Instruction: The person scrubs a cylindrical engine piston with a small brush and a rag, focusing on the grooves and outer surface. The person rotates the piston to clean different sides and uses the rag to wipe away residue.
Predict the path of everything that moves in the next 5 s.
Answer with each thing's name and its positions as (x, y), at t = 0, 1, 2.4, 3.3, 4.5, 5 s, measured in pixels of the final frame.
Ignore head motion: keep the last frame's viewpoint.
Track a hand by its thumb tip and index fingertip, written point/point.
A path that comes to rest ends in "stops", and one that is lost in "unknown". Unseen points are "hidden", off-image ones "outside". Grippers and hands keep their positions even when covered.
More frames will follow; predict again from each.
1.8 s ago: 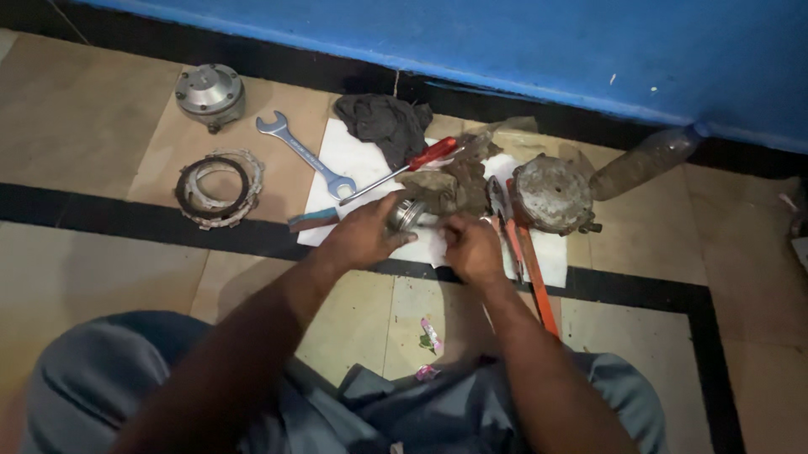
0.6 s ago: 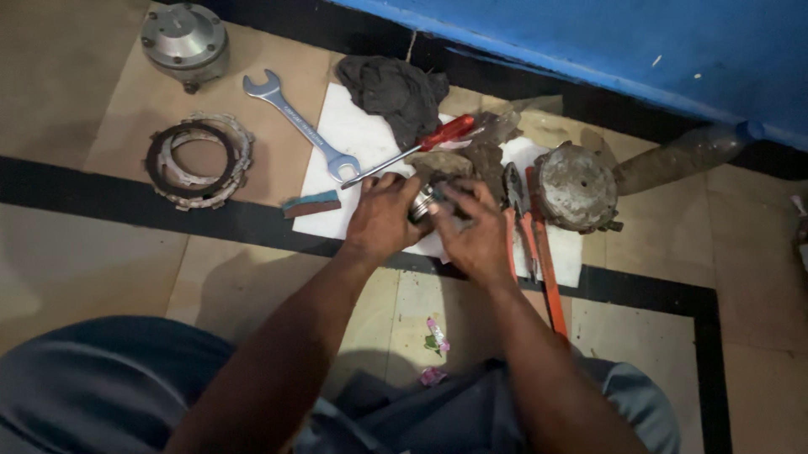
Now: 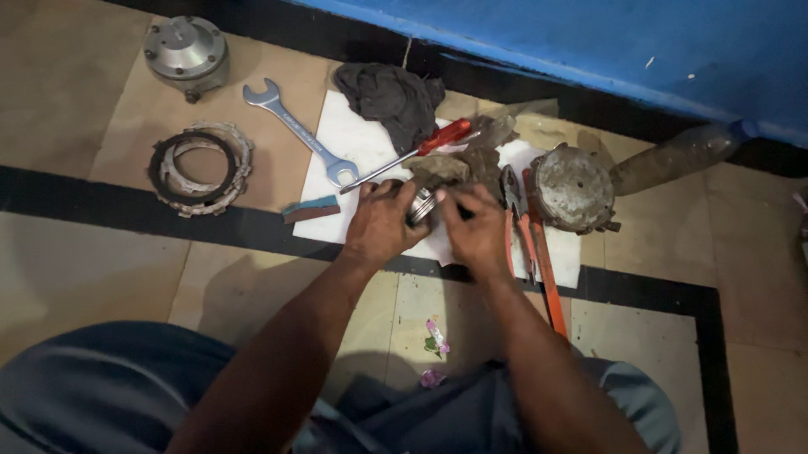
small dark blue abrasive scrubbing piece: (447, 195) (430, 196) (446, 190) (450, 185) (435, 191) (446, 189)
right hand: (434, 201)/(436, 194) (430, 203)/(433, 196) (447, 198)/(446, 197) (443, 191)/(444, 189) (440, 193)/(443, 192) (449, 191)/(449, 188)

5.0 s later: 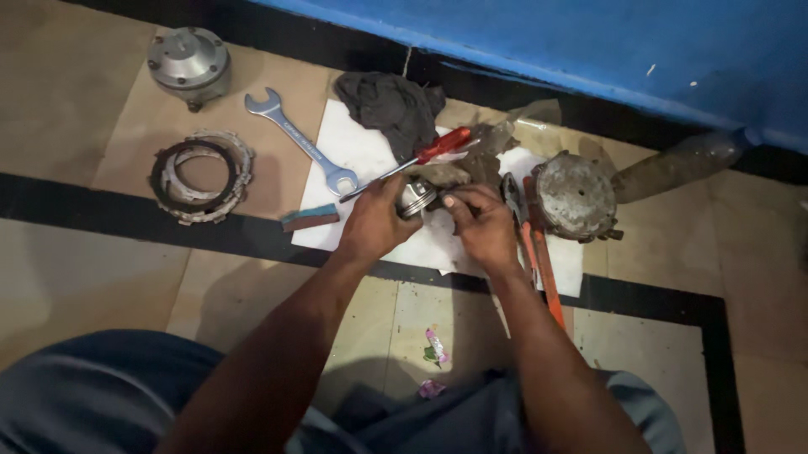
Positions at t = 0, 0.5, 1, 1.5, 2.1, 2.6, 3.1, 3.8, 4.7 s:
small dark blue abrasive scrubbing piece: (446, 197) (439, 202) (422, 195) (430, 196) stops
left hand: (416, 222)/(403, 182) (423, 226)/(403, 189) (421, 226)/(401, 197) (426, 223)/(405, 198) (425, 225)/(403, 200) (424, 223)/(402, 199) (427, 225)/(403, 199) (426, 224)/(405, 192) (430, 221)/(407, 193)
right hand: (448, 198)/(449, 196) (447, 213)/(446, 201) (436, 214)/(419, 202) (441, 213)/(427, 201) (441, 209)/(429, 196) (445, 214)/(428, 201) (443, 208)/(433, 197) (447, 216)/(432, 196) (446, 218)/(432, 194)

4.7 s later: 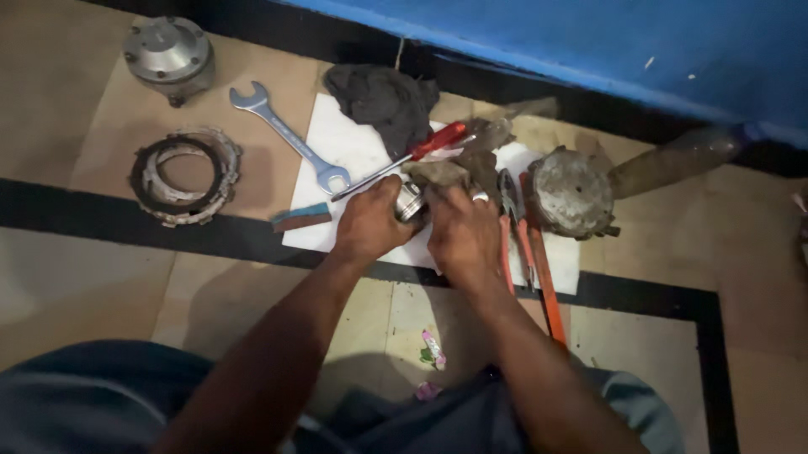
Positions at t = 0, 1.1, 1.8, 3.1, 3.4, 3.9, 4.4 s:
small dark blue abrasive scrubbing piece: (429, 193) (472, 200) (462, 189) (437, 191) (433, 186) (435, 193) (445, 195)
right hand: (442, 213)/(428, 190) (470, 196)/(466, 181) (461, 194)/(459, 181) (445, 205)/(431, 189) stops

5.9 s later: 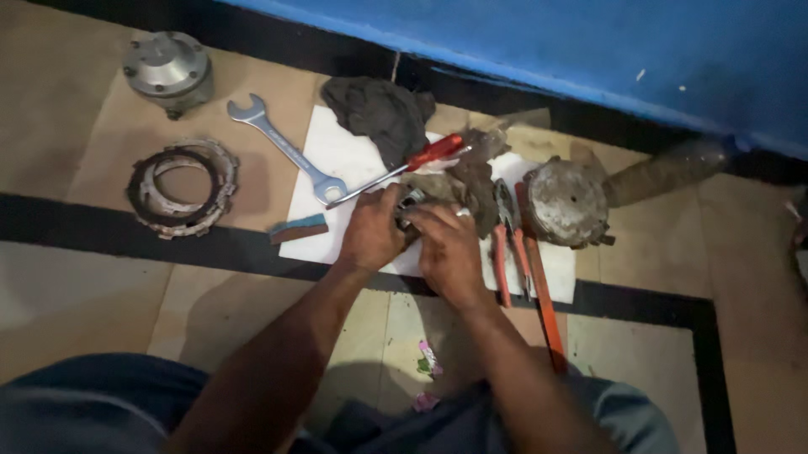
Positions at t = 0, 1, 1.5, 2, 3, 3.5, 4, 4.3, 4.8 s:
small dark blue abrasive scrubbing piece: (418, 202) (426, 201) (440, 202) (440, 202) (440, 202) (441, 199) (450, 199) (432, 194) (422, 194)
left hand: (418, 224)/(403, 188) (421, 225)/(402, 191) (422, 225)/(404, 192) (422, 227)/(399, 181) (424, 228)/(400, 183) (422, 226)/(397, 182) (422, 220)/(408, 176) stops
right hand: (437, 222)/(417, 205) (438, 228)/(418, 209) (528, 229)/(529, 206) (561, 249)/(568, 222) (565, 246)/(581, 208) (440, 220)/(441, 191) (451, 204)/(448, 187) (445, 214)/(426, 200) (438, 215)/(421, 200)

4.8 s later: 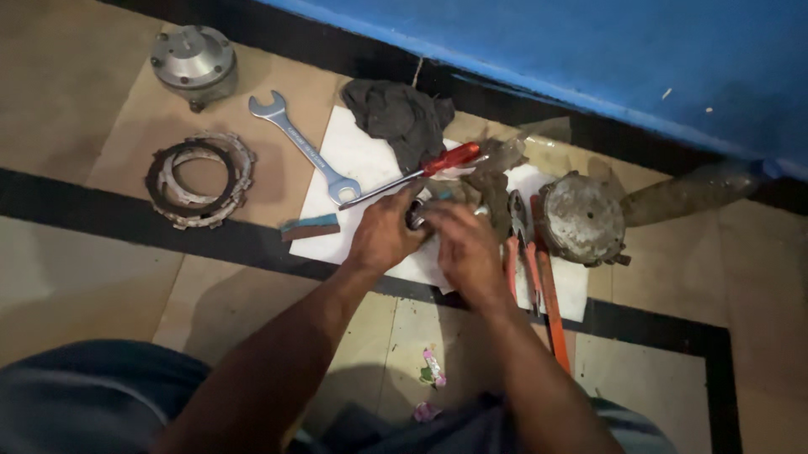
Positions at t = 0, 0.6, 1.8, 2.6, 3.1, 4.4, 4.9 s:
small dark blue abrasive scrubbing piece: (436, 201) (450, 206) (438, 209) (442, 204) (471, 209) (436, 206) (436, 202)
right hand: (450, 223)/(434, 207) (449, 220)/(437, 206) (456, 221)/(441, 208) (457, 223)/(445, 206) (475, 208)/(470, 193) (447, 222)/(436, 208) (443, 222)/(434, 207)

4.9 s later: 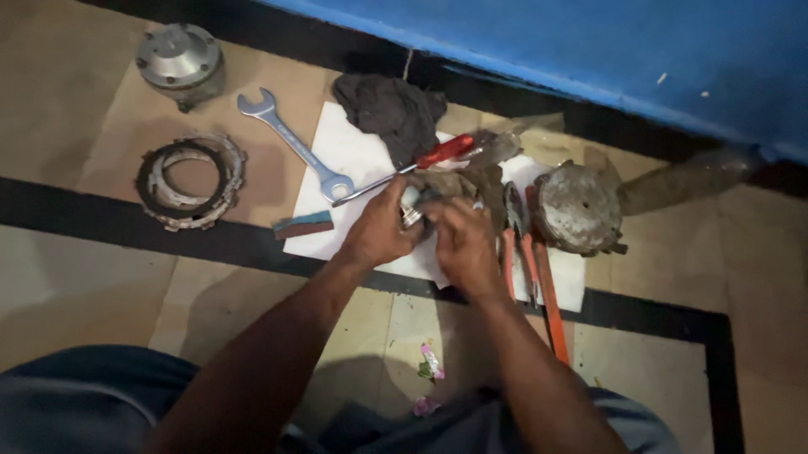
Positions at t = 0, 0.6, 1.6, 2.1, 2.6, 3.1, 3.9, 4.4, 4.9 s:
small dark blue abrasive scrubbing piece: (429, 199) (449, 198) (425, 210) (429, 208) (424, 213) (429, 210) (425, 206) (426, 200) (425, 209)
left hand: (421, 225)/(415, 184) (421, 235)/(413, 186) (422, 231)/(405, 190) stops
right hand: (437, 219)/(428, 204) (454, 205)/(453, 195) (437, 237)/(417, 216) (441, 238)/(423, 217) (441, 229)/(422, 218) stops

